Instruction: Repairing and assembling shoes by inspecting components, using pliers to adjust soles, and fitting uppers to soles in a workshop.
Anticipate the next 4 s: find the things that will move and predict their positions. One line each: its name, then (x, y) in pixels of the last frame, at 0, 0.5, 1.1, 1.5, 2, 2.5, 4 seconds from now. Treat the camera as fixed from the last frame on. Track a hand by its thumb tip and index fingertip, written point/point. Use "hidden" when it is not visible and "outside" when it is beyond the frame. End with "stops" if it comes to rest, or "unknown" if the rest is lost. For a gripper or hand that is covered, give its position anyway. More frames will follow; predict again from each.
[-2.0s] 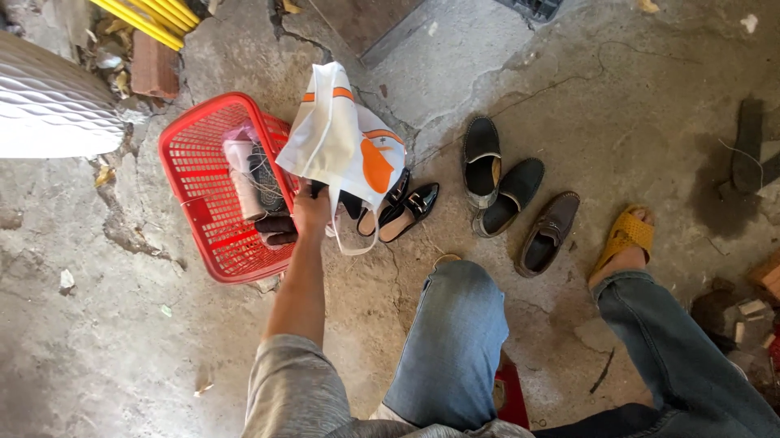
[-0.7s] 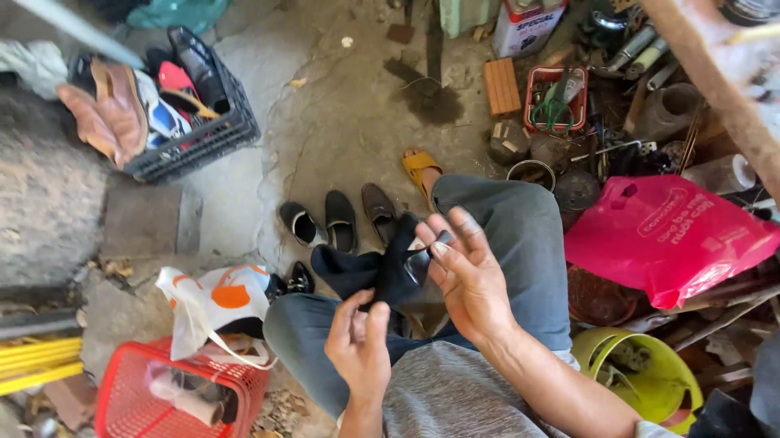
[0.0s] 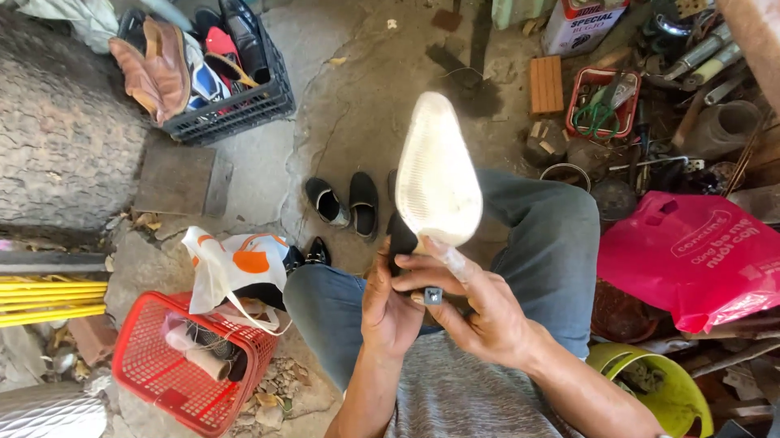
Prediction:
black high-heeled ankle boot with tan sole: (431, 197) (358, 194) (439, 186) (543, 224) hidden hidden (448, 200)
long-nose pliers: hidden hidden outside outside outside outside (449, 287)
left hand: (382, 270)/(395, 238) (365, 296)/(349, 256) (428, 279)/(423, 253) (497, 283)/(498, 245) outside outside (439, 306)/(451, 318)
right hand: (427, 299)/(434, 240) (413, 288)/(435, 258) (459, 258)/(448, 251) (524, 268)/(532, 253) (570, 244)/(581, 239) (581, 233)/(587, 218) (467, 259)/(458, 242)

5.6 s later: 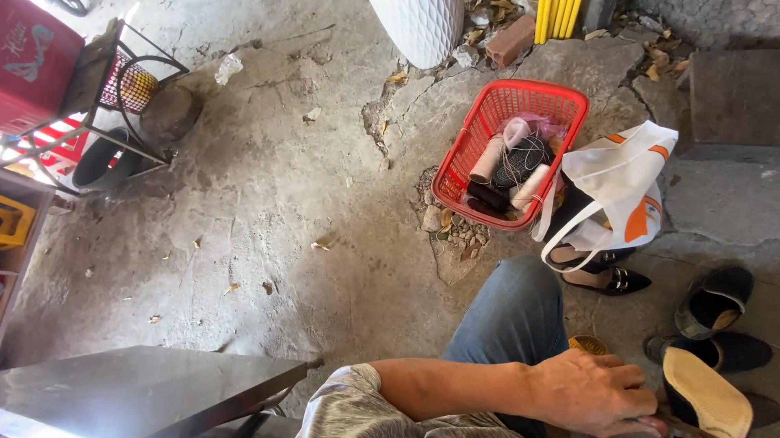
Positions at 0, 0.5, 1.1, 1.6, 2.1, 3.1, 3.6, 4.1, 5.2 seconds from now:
black high-heeled ankle boot with tan sole: hidden hidden (727, 406) outside outside outside outside outside outside
long-nose pliers: hidden hidden (670, 429) outside outside outside outside outside outside
left hand: (653, 436)/(639, 404) (663, 428)/(648, 409) (646, 427)/(636, 402) outside outside outside outside outside outside

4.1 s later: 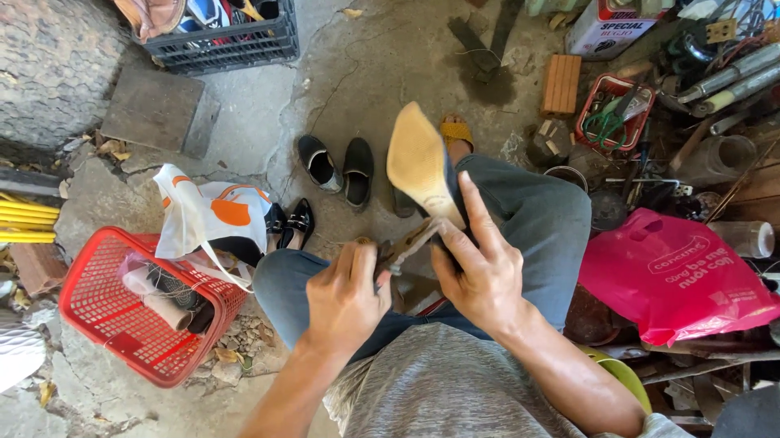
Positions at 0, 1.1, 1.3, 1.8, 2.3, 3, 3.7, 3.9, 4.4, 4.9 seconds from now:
black high-heeled ankle boot with tan sole: (427, 176) (422, 198) (417, 195) (403, 195) (401, 199) (411, 177) (406, 182) (401, 210) (435, 242) (433, 236)
long-nose pliers: (400, 252) (391, 239) (392, 240) (397, 246) (413, 285) (398, 241) (395, 243) (388, 249) (389, 275) (391, 274)
left hand: (382, 273)/(371, 259) (394, 256)/(382, 276) (391, 260)/(378, 278) (382, 258)/(370, 259) (392, 291)/(367, 304) (387, 257)/(381, 248) (377, 259)/(376, 256) (372, 262)/(372, 262) (376, 277)/(380, 272) (380, 278)/(384, 272)
right hand: (441, 240)/(434, 226) (434, 246)/(431, 229) (431, 248)/(426, 233) (431, 256)/(421, 234) (438, 280)/(439, 262) (435, 235)/(427, 222) (426, 244)/(417, 231) (427, 260)/(424, 223) (429, 279)/(421, 259) (429, 270)/(421, 256)

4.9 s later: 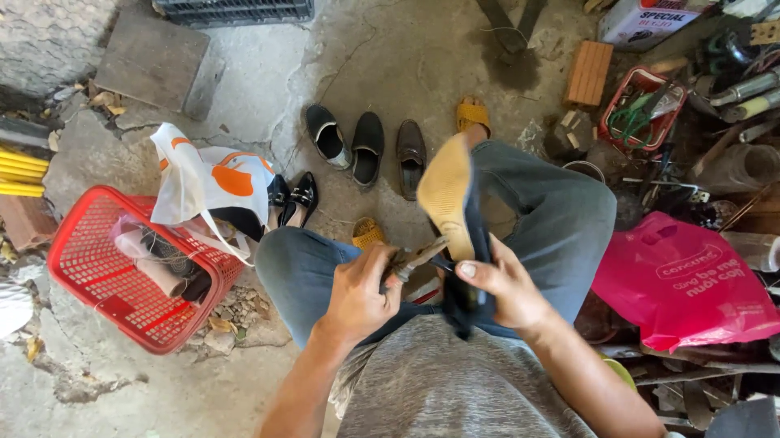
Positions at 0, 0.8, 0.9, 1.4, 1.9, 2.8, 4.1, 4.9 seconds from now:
black high-heeled ankle boot with tan sole: (459, 227) (466, 223) (457, 244) (470, 222) (475, 220) (464, 246) (461, 261) (465, 256)
right hand: (453, 264)/(443, 248) (448, 264)/(446, 247) (454, 262)/(443, 257) (456, 267)/(447, 249) (459, 271)/(445, 256) (468, 268)/(446, 261) (466, 271)/(449, 267) (461, 272)/(452, 267)

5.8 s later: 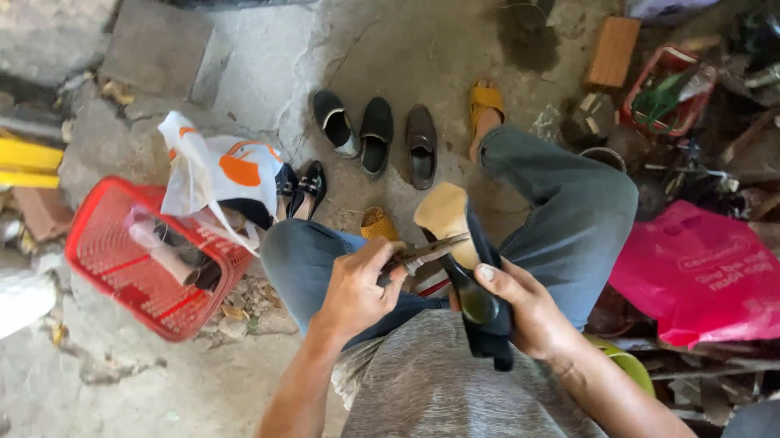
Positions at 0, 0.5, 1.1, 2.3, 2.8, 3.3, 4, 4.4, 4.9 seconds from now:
black high-heeled ankle boot with tan sole: (467, 262) (478, 240) (520, 213) (511, 214) (498, 222) (468, 266) (507, 228) (522, 255) (513, 211)
long-nose pliers: (418, 257) (418, 254) (418, 251) (411, 249) (412, 246) (414, 247) (408, 244) (339, 234) (366, 240)
left hand: (396, 260)/(401, 252) (394, 255)/(401, 247) (403, 252)/(400, 254) (398, 254)/(394, 259) (397, 252)/(388, 264) (400, 253)/(391, 264) (396, 252)/(385, 266) (350, 222)/(362, 235) (415, 259)/(413, 266)
right hand: (480, 271)/(462, 274) (478, 268)/(470, 259) (469, 269)/(498, 234) (461, 270)/(489, 251) (466, 276)/(485, 264) (480, 266)/(458, 286) (458, 286)/(497, 255) (473, 295)/(516, 266) (458, 290)/(468, 241)

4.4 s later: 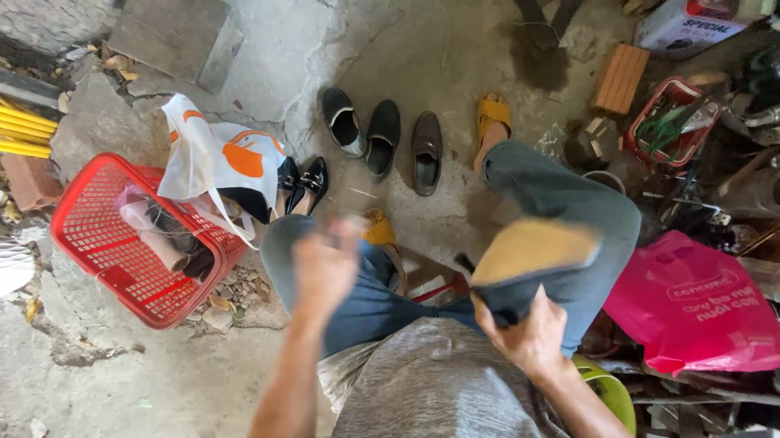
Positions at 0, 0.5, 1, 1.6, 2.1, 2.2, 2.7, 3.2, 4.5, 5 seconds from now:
black high-heeled ankle boot with tan sole: (526, 268) (530, 225) (558, 238) (468, 223) (462, 241) (490, 246) (601, 298) (666, 321) (733, 322) outside
long-nose pliers: (347, 231) (380, 241) (403, 240) (344, 211) (385, 194) (413, 188) (534, 170) (617, 180) (679, 186) (593, 188)
left hand: (361, 220)/(370, 234) (429, 265)/(426, 272) (450, 270)/(445, 268) (389, 229)/(381, 233) (434, 245)/(412, 222) (460, 242)/(436, 219) (575, 244)/(542, 214) (632, 261)/(607, 225) (693, 256)/(654, 228) (632, 236)/(615, 228)
right hand: (474, 304)/(519, 278) (465, 299)/(479, 250) (474, 274)/(479, 204) (438, 279)/(467, 230) (453, 298)/(471, 239) (487, 272)/(505, 230) (629, 245)/(614, 252) (738, 272)/(689, 262) outside outside

